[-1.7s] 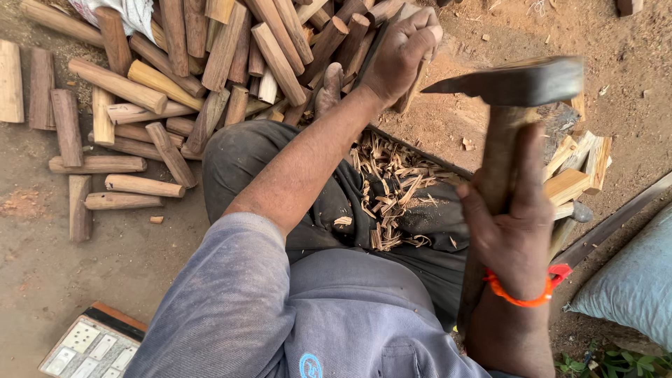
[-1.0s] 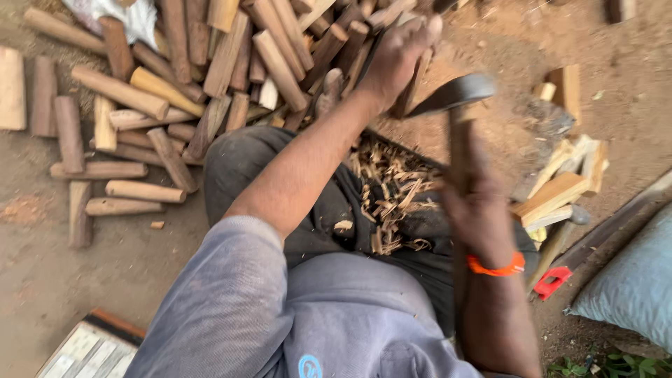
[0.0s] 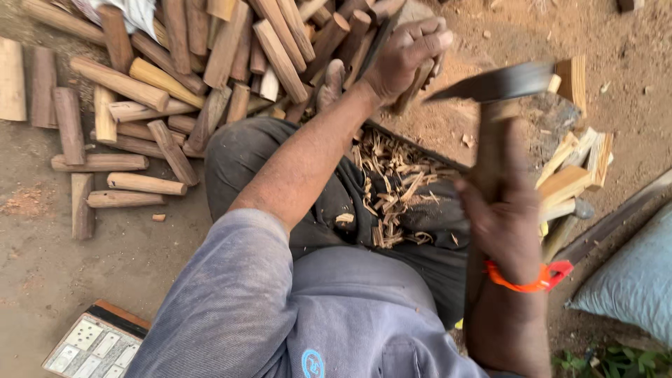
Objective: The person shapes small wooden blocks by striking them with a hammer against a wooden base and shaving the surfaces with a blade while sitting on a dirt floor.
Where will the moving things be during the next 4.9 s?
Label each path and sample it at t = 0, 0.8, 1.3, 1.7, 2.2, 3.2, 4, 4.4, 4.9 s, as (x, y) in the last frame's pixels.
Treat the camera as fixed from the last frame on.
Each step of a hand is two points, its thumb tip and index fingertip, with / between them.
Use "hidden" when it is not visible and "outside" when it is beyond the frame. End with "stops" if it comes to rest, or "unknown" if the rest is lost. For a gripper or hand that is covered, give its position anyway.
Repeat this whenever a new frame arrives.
adze hammer with wooden handle: (494, 142) (482, 133) (562, 158) (541, 140) (521, 143) (485, 132) (493, 134) (482, 132) (481, 133)
short brown wooden block: (414, 86) (449, 58) (418, 81) (415, 77) (411, 74) (409, 67) (403, 68) (408, 70) (411, 78)
left hand: (446, 40)/(434, 58) outside/(497, 19) (446, 42)/(439, 52) (448, 36)/(437, 48) (440, 32)/(428, 44) (434, 16)/(429, 27) (424, 14)/(421, 38) (432, 12)/(426, 27) (446, 3)/(417, 24)
right hand: (461, 186)/(514, 125) (462, 174)/(515, 111) (503, 196)/(622, 122) (486, 183)/(573, 106) (476, 180)/(551, 116) (461, 175)/(525, 110) (466, 176)/(526, 110) (452, 174)/(503, 109) (455, 170)/(514, 105)

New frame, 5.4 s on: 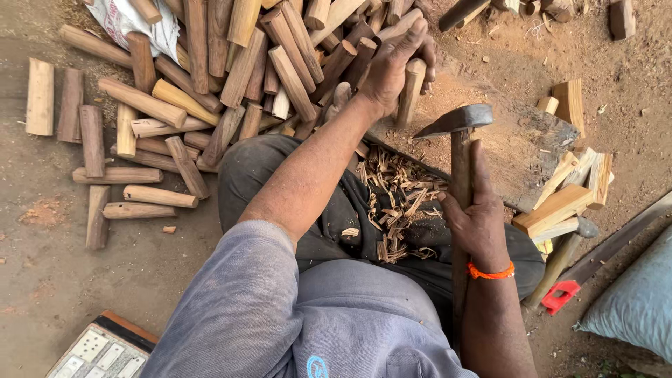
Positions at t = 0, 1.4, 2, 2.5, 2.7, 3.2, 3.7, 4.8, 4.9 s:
adze hammer with wooden handle: (461, 166) (462, 169) (460, 164) (456, 163) (485, 155) (485, 140) (491, 146) (480, 159) (472, 159)
short brown wooden block: (411, 92) (412, 94) (416, 70) (412, 88) (412, 94) (414, 91) (411, 94) stops
left hand: (416, 30)/(430, 62) (439, 65)/(410, 60) (429, 48)/(442, 57) (433, 56)/(435, 69) (438, 60)/(428, 72) (443, 60)/(430, 74) (441, 68)/(423, 75) (441, 67)/(425, 74) (436, 64)/(428, 72)
right hand: (444, 197)/(482, 146) (442, 196)/(481, 145) (439, 194)/(478, 144) (439, 207)/(473, 147) (457, 208)/(501, 144) (454, 193)/(498, 127) (453, 199)/(503, 135) (455, 201)/(505, 145) (448, 201)/(492, 143)

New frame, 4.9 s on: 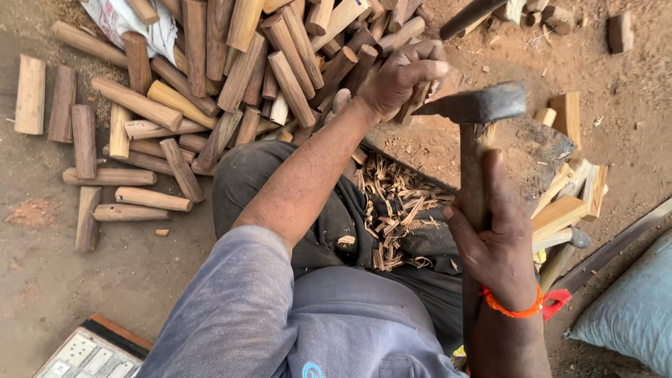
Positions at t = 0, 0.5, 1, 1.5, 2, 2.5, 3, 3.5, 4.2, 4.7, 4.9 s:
adze hammer with wooden handle: (474, 166) (481, 153) (449, 153) (453, 155) (443, 159) (445, 161) (457, 160) (498, 155) (486, 153) (522, 170) (469, 149)
short brown wooden block: (413, 102) (409, 94) (405, 90) (406, 96) (400, 96) (401, 94) (408, 92) (406, 97) (407, 100) (410, 98) (405, 101)
left hand: (438, 68)/(429, 75) (436, 62)/(424, 70) (427, 59)/(418, 70) (433, 60)/(420, 82) (427, 54)/(416, 72) (425, 49)/(423, 62) (425, 48)/(427, 59) (433, 62)/(423, 75) (436, 60)/(427, 74) (435, 63)/(429, 76) (441, 61)/(429, 73)
right hand: (448, 208)/(494, 151) (451, 195)/(505, 139) (437, 194)/(471, 138) (440, 198)/(480, 141) (432, 193)/(461, 137) (427, 198)/(458, 137) (437, 201)/(470, 143) (460, 200)/(528, 144) (453, 202)/(499, 139) (477, 208)/(547, 151) (450, 196)/(497, 133)

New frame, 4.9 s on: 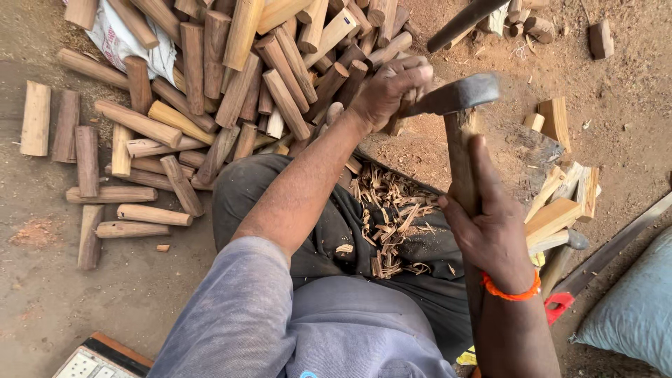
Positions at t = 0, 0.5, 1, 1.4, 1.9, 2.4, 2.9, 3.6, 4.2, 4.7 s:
adze hammer with wooden handle: (461, 158) (461, 157) (467, 151) (452, 158) (465, 158) (447, 172) (480, 169) (441, 162) (467, 169) (469, 163)
short brown wooden block: (399, 113) (404, 111) (397, 102) (399, 100) (394, 98) (397, 104) (394, 107) (393, 108) (395, 111) (391, 108)
left hand: (431, 76)/(421, 87) (428, 74)/(422, 85) (422, 70)/(427, 62) (415, 60)/(418, 70) (414, 58)/(416, 75) (406, 44)/(412, 82) (407, 68)/(400, 90) (411, 72)/(404, 87) (411, 72)/(413, 84) (416, 73)/(405, 85)
right hand: (446, 202)/(487, 141) (438, 202)/(471, 140) (445, 198)/(484, 141) (430, 201)/(459, 143) (445, 199)/(483, 142) (430, 209)/(463, 157) (452, 210)/(504, 153) (424, 201)/(456, 144) (444, 210)/(489, 156) (449, 205)/(496, 149)

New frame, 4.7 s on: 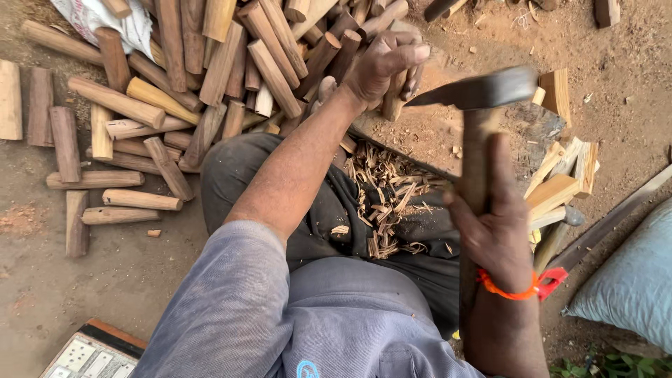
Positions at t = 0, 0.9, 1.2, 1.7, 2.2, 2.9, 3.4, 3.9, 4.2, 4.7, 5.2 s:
adze hammer with wooden handle: (476, 152) (464, 150) (441, 157) (438, 161) (446, 157) (460, 151) (429, 149) (434, 155) (452, 158) (449, 157) (462, 148)
left hand: (422, 55)/(410, 68) (429, 59)/(414, 73) (425, 68)/(413, 82) (423, 54)/(416, 67) (420, 46)/(410, 63) (418, 35)/(421, 47) (416, 38)/(414, 54) (415, 31)/(411, 52) (416, 42)/(407, 67) (415, 36)/(406, 57) (413, 38)/(418, 44)
right hand: (453, 196)/(505, 137) (442, 203)/(472, 139) (429, 193)/(456, 133) (421, 195)/(446, 136) (424, 198)/(455, 136) (439, 190)/(486, 132) (422, 190)/(453, 132) (420, 193)/(446, 139) (440, 198)/(484, 144) (436, 198)/(465, 141) (440, 194)/(471, 134)

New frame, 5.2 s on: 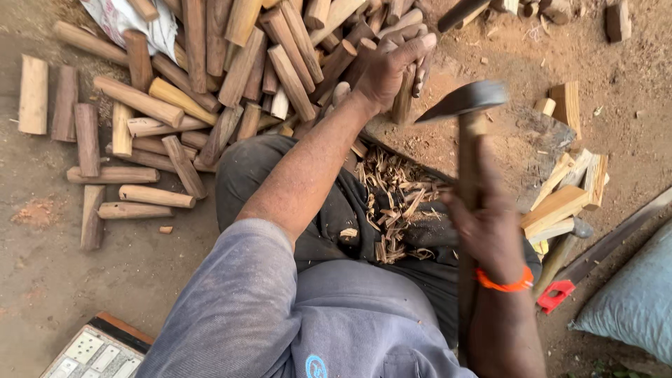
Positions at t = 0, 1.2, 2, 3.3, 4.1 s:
adze hammer with wooden handle: (468, 152) (484, 160) (480, 156) stops
left hand: (421, 46)/(426, 51) (431, 48)/(414, 70) (430, 51)/(423, 68) (422, 47)/(413, 84) (409, 41)/(407, 78)
right hand: (446, 197)/(478, 139) (455, 200)/(513, 138) (450, 199)/(497, 139) (455, 203)/(502, 143) (456, 201)/(495, 144)

